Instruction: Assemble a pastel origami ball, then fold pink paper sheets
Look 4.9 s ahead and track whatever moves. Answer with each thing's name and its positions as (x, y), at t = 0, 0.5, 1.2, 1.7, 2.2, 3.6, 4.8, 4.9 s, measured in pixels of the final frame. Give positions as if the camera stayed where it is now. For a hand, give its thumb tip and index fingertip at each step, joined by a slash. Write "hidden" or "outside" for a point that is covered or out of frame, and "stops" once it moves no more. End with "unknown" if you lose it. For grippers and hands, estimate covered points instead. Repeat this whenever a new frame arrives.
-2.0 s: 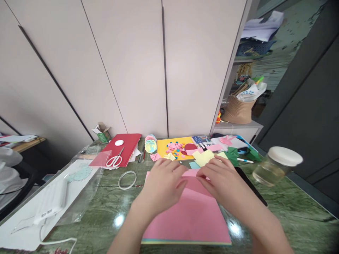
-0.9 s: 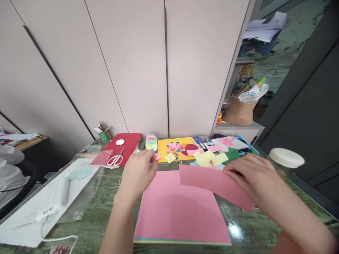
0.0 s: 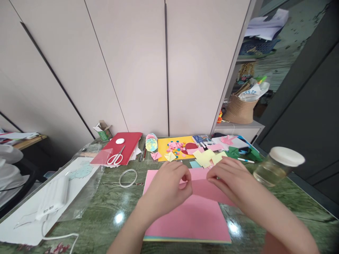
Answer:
pink paper sheet: (204, 186) (195, 185) (201, 195) (200, 200) (210, 202) (188, 210) (174, 183) (180, 184)
left hand: (184, 182)/(188, 185) (187, 180)/(189, 184) (194, 185)/(195, 189) (192, 187)/(194, 191) (176, 187)/(181, 194) (184, 187)/(181, 194) (157, 166)/(157, 171) (169, 171)/(169, 177)
right hand: (213, 178)/(213, 185) (203, 180)/(207, 189) (205, 183)/(206, 193) (206, 186)/(208, 197) (223, 190)/(225, 196) (201, 189)/(200, 197) (234, 166)/(233, 168) (222, 173)/(221, 174)

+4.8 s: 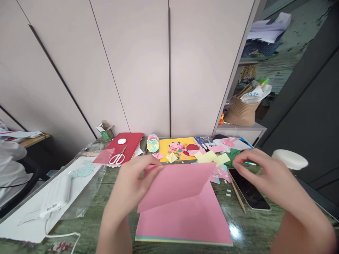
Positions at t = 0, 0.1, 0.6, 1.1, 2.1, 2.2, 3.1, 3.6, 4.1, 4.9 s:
pink paper sheet: (177, 183) (183, 184) (193, 203) (193, 203) (178, 187) (181, 183) (193, 187) (200, 195) (201, 201) (211, 192)
left hand: (160, 166)/(160, 171) (172, 171)/(172, 177) (191, 182)/(188, 189) (192, 184)/(187, 191) (153, 167)/(155, 172) (152, 166)/(154, 170) (177, 172)/(177, 168) (191, 184)/(197, 184) (184, 188)/(192, 188) (161, 177)/(165, 177)
right hand: (236, 167)/(236, 169) (224, 174)/(223, 175) (204, 183)/(196, 174) (207, 188)/(194, 172) (226, 168)/(225, 151) unknown

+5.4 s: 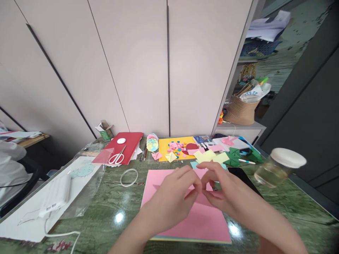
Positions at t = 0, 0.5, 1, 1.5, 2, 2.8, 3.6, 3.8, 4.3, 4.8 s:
pink paper sheet: (200, 198) (201, 204) (201, 221) (204, 199) (200, 208) (209, 187) (191, 195) (188, 196) (180, 183) (187, 200)
left hand: (190, 189)/(196, 196) (189, 195)/(196, 197) (188, 198)/(196, 200) (168, 183)/(175, 184) (189, 197)/(196, 203) (160, 176)/(164, 176) (180, 184)/(182, 190) (174, 181)/(174, 186) (151, 173)/(149, 178) (169, 173)/(166, 176)
right hand: (210, 191)/(198, 170) (212, 194)/(196, 174) (215, 198)/(195, 175) (227, 190)/(215, 169) (208, 197)/(196, 179) (231, 182)/(228, 163) (202, 186)/(191, 169) (206, 184)/(197, 167) (228, 167)/(222, 151) (181, 179)/(174, 164)

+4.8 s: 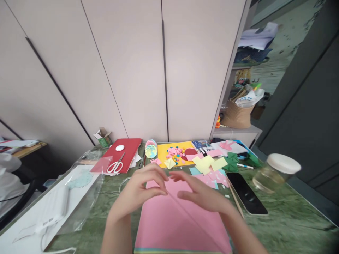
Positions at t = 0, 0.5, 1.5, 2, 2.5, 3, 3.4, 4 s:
pink paper sheet: (185, 215) (166, 214) (183, 210) (185, 213) (185, 214) (183, 217) (181, 223) (164, 215)
left hand: (167, 188)/(164, 192) (173, 175)/(177, 159) (162, 185)/(164, 175) (173, 191)/(178, 180) (173, 191)/(178, 180) (172, 198)/(175, 187) unknown
right hand: (180, 192)/(172, 175) (175, 181)/(177, 181) (194, 181)/(195, 182) (198, 181)/(195, 179) (200, 183)/(196, 181) (206, 186)/(204, 178) (209, 192)/(207, 183) (207, 199)/(212, 185)

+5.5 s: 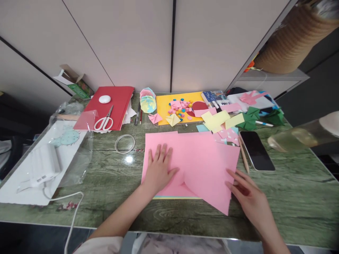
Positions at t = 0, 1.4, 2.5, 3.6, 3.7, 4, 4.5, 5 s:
pink paper sheet: (164, 173) (172, 177) (173, 185) (180, 176) (179, 177) (177, 174) (179, 162) (175, 167)
pink paper half-sheet: (212, 176) (221, 179) (176, 112) stops
left hand: (177, 167)/(172, 149) (183, 189)/(181, 165) (182, 206)/(187, 199) (162, 186)/(167, 177) (160, 188)/(166, 179) (181, 206)/(184, 187) (188, 203)/(187, 181) (169, 180)/(172, 170)
right hand: (229, 183)/(228, 171) (247, 193)/(240, 181) (195, 130)/(192, 122) (194, 192)/(187, 174) (192, 189)/(185, 172) (187, 184)/(178, 167) (187, 167)/(178, 157) (189, 175)/(181, 161)

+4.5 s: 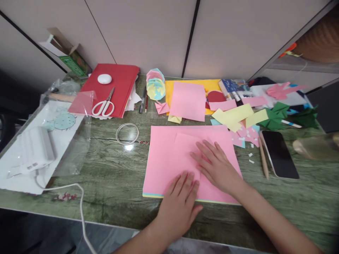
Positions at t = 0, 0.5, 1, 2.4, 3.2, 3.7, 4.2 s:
pink paper sheet: (190, 161) (186, 166) (184, 162) stops
left hand: (200, 209)/(200, 183) (178, 181)/(182, 169) (172, 164)/(176, 150) (174, 165)/(179, 151) (174, 166)/(179, 151) (174, 167)/(179, 155) unknown
right hand: (199, 167)/(189, 155) (201, 177)/(193, 160) unknown

